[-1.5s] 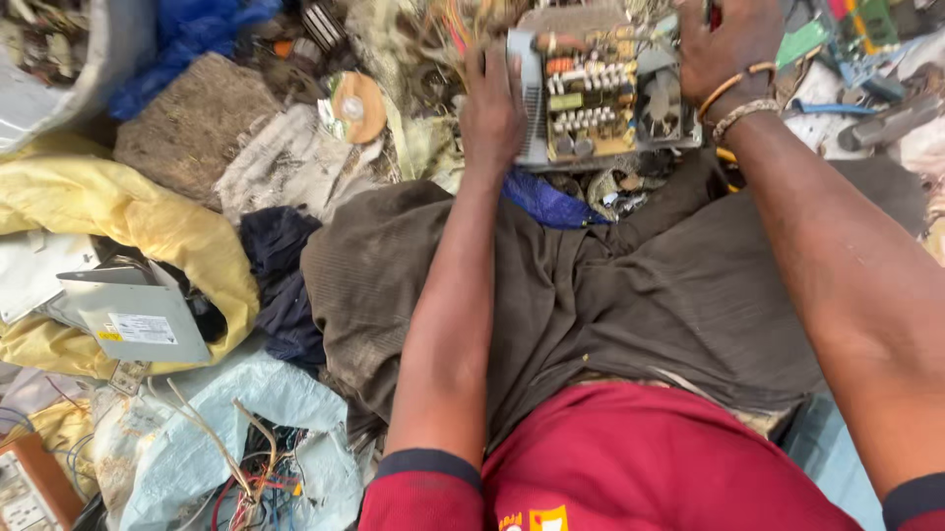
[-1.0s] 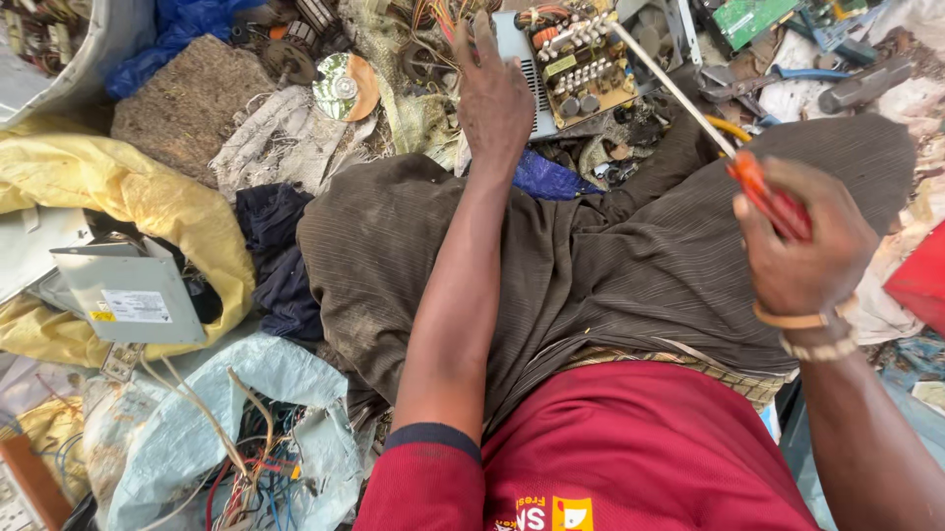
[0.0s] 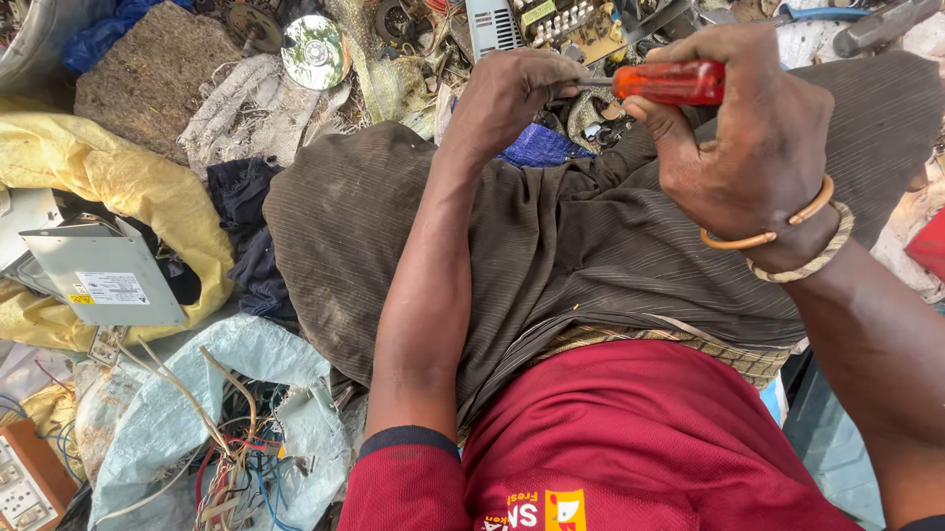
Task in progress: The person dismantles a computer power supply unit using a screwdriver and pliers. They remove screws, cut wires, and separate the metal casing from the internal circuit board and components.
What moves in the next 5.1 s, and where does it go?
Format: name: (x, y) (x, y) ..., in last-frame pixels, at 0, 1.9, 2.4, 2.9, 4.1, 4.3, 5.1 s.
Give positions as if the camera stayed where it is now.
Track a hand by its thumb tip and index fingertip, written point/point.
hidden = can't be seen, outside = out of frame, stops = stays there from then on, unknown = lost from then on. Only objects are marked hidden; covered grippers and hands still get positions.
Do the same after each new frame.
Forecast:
open power supply unit: (561, 24) (571, 65) (569, 65) (568, 51) (532, 34) (532, 41) (538, 35)
red-handled screwdriver: (628, 83) (643, 200) (635, 185) (662, 196) (600, 45) (604, 62) (622, 38)
left hand: (575, 80)/(588, 67) (550, 57)/(527, 17) (550, 59)/(535, 43) (546, 47)/(538, 21) (581, 71)/(578, 60) (577, 75)/(572, 70) (574, 70)/(572, 64)
right hand: (634, 100)/(692, 62) (658, 234)/(665, 212) (647, 217)/(655, 201) (693, 240)/(712, 221) outside (696, 10)/outside outside

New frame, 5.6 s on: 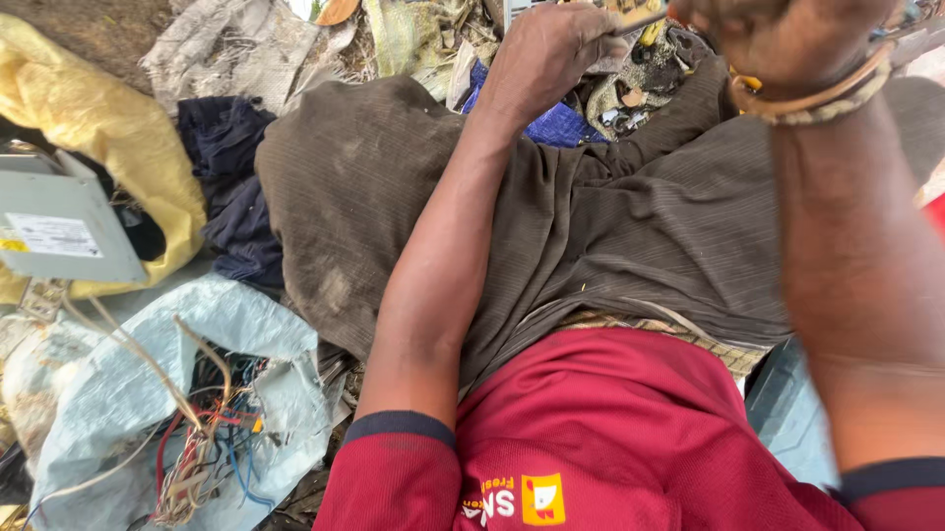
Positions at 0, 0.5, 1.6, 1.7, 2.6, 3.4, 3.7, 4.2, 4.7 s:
open power supply unit: (598, 9) outside outside outside outside outside outside outside outside
red-handled screwdriver: (657, 16) hidden outside outside (787, 48) (796, 17) (794, 15) (757, 9) (777, 48)
left hand: (616, 47)/(615, 35) (617, 44)/(613, 24) (591, 38)/(575, 32) (577, 43)/(562, 43) (556, 49)/(540, 42) (559, 35)/(547, 44) (571, 39)/(554, 49) (69, 53)/(35, 76) outside

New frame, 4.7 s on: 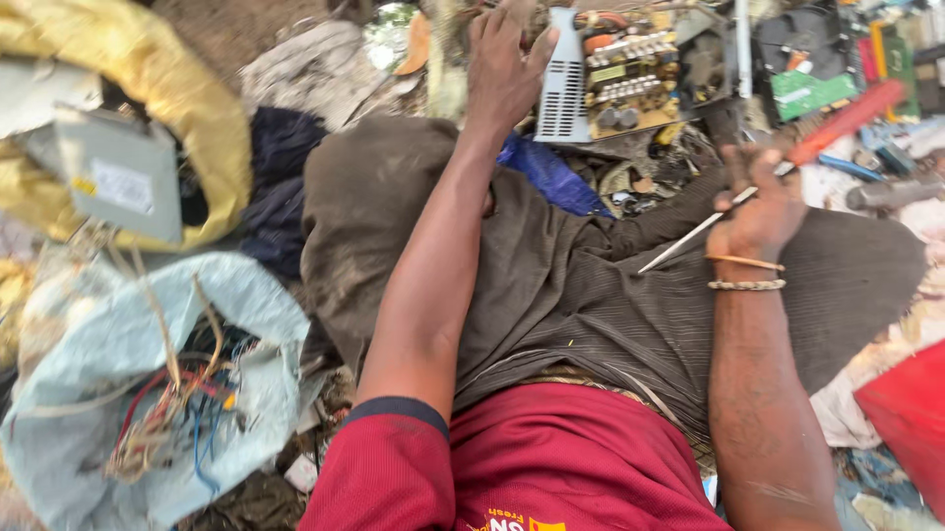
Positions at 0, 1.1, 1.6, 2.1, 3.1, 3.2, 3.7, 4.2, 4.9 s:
open power supply unit: (635, 71) (639, 69) (642, 69) (641, 73) (655, 92) (655, 96) (663, 98) stops
red-handled screwdriver: (775, 174) (867, 123) (647, 149) (621, 182) (747, 93) (749, 95) (727, 82) (707, 70) (688, 91)
left hand: (550, 34)/(534, 2) (616, 130)/(584, 81) (594, 168)/(570, 117) (563, 156)/(567, 142) (650, 137)/(658, 114) (660, 133)/(666, 115) (661, 128)/(666, 119) (642, 124)/(641, 113) (663, 136)/(661, 123)
right hand: (772, 149)/(767, 149) (871, 120)/(865, 106) (644, 147)/(649, 138) (639, 166)/(639, 156) (842, 83)/(791, 92) (856, 94)/(793, 97) (891, 93)/(778, 92) (784, 47)/(760, 65) (774, 83)/(749, 107)

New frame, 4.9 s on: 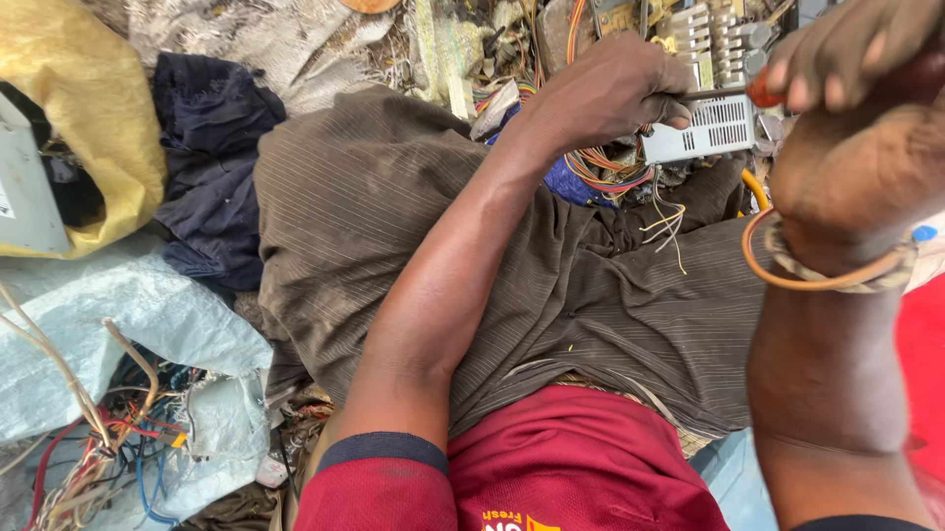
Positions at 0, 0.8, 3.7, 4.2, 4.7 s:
open power supply unit: (687, 74) (677, 75) (688, 79) (673, 78) (669, 86)
red-handled screwdriver: (760, 90) (865, 84) (788, 177) (757, 153) (736, 187)
left hand: (687, 117)/(685, 100) (654, 116)/(696, 82) outside/(606, 1) outside (581, 1)/(571, 25)
right hand: (887, 112)/(822, 117) outside/(919, 156) (813, 185)/(791, 131) (778, 195)/(802, 114) (801, 214)/(745, 174)

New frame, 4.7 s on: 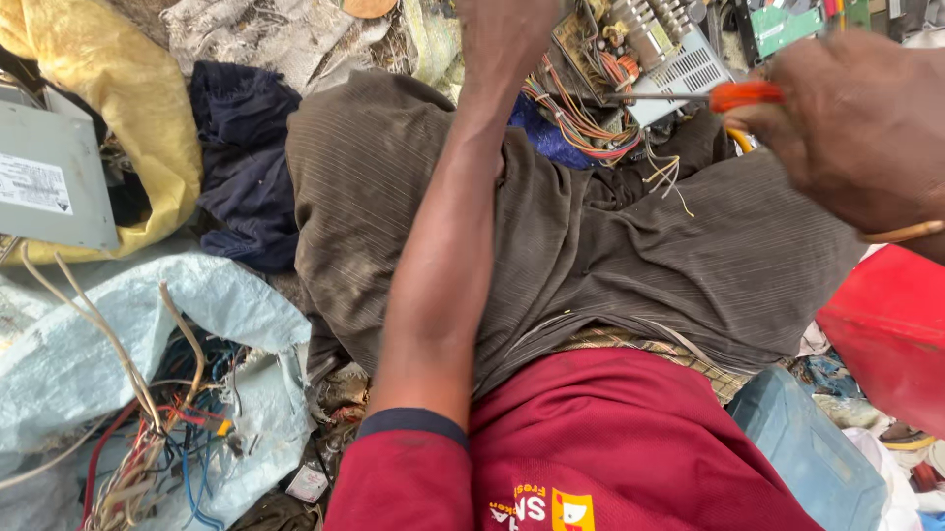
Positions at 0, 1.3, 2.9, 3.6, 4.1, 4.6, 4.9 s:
open power supply unit: (642, 52) (633, 46) (639, 38) (637, 32) (644, 43) (635, 34) (603, 34)
red-handled screwdriver: (716, 97) (716, 49) hidden outside outside outside outside
left hand: outside/(546, 13) (568, 43)/(573, 53) (603, 14)/outside (607, 19)/(612, 9) (616, 11)/outside (608, 5)/outside (515, 18)/(508, 17)
right hand: (780, 109)/(722, 82) (673, 63)/(692, 43) unknown

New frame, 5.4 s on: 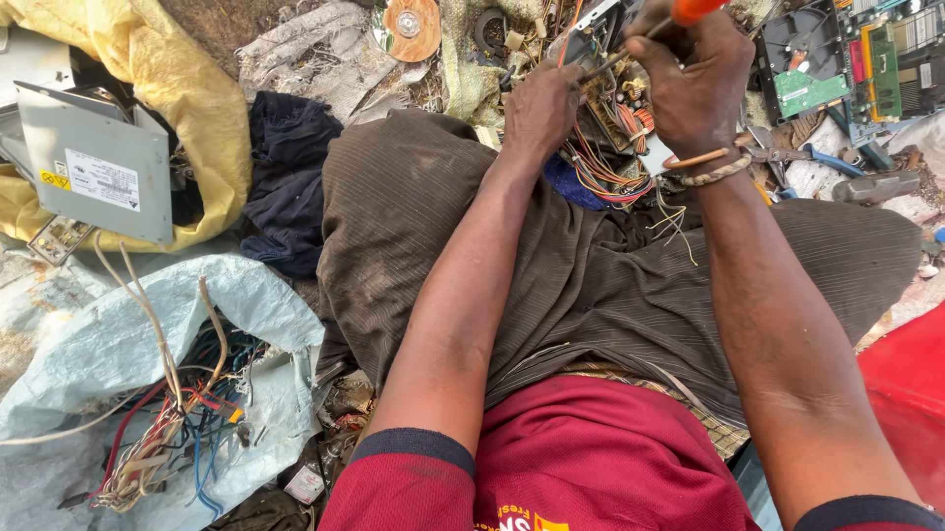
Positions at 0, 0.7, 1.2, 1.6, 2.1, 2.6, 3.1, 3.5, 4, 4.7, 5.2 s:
open power supply unit: (623, 89) (656, 84) (653, 75) (653, 75) (653, 75) (653, 75) (653, 75) (653, 75) (660, 75) (660, 77) (655, 89)
red-handled screwdriver: (664, 25) (859, 116) (803, 137) (783, 99) stops
blue-handled pliers: (805, 155) (805, 155) (805, 155) (805, 155) (787, 165) (822, 171) outside (670, 137) (617, 100) (627, 100) (634, 122)
left hand: (581, 92)/(583, 74) (576, 70)/(567, 77) (101, 61)/(15, 72) (431, 39)/outside (481, 79)/(480, 65) (488, 74)/(493, 57) (514, 72)/(510, 61) (519, 76)/(516, 67) (518, 103)/(559, 32) (507, 111)/(555, 44) (532, 109)/(560, 41)
right hand: (632, 44)/(643, 26) (894, 111)/(913, 98) (841, 101)/(810, 91) (816, 92)/(836, 91) (763, 206)/(761, 190) (790, 195)/(808, 179) outside (673, 190)/(621, 106) (647, 139)/(576, 95) (665, 100)/(573, 101) (653, 154)/(569, 141)

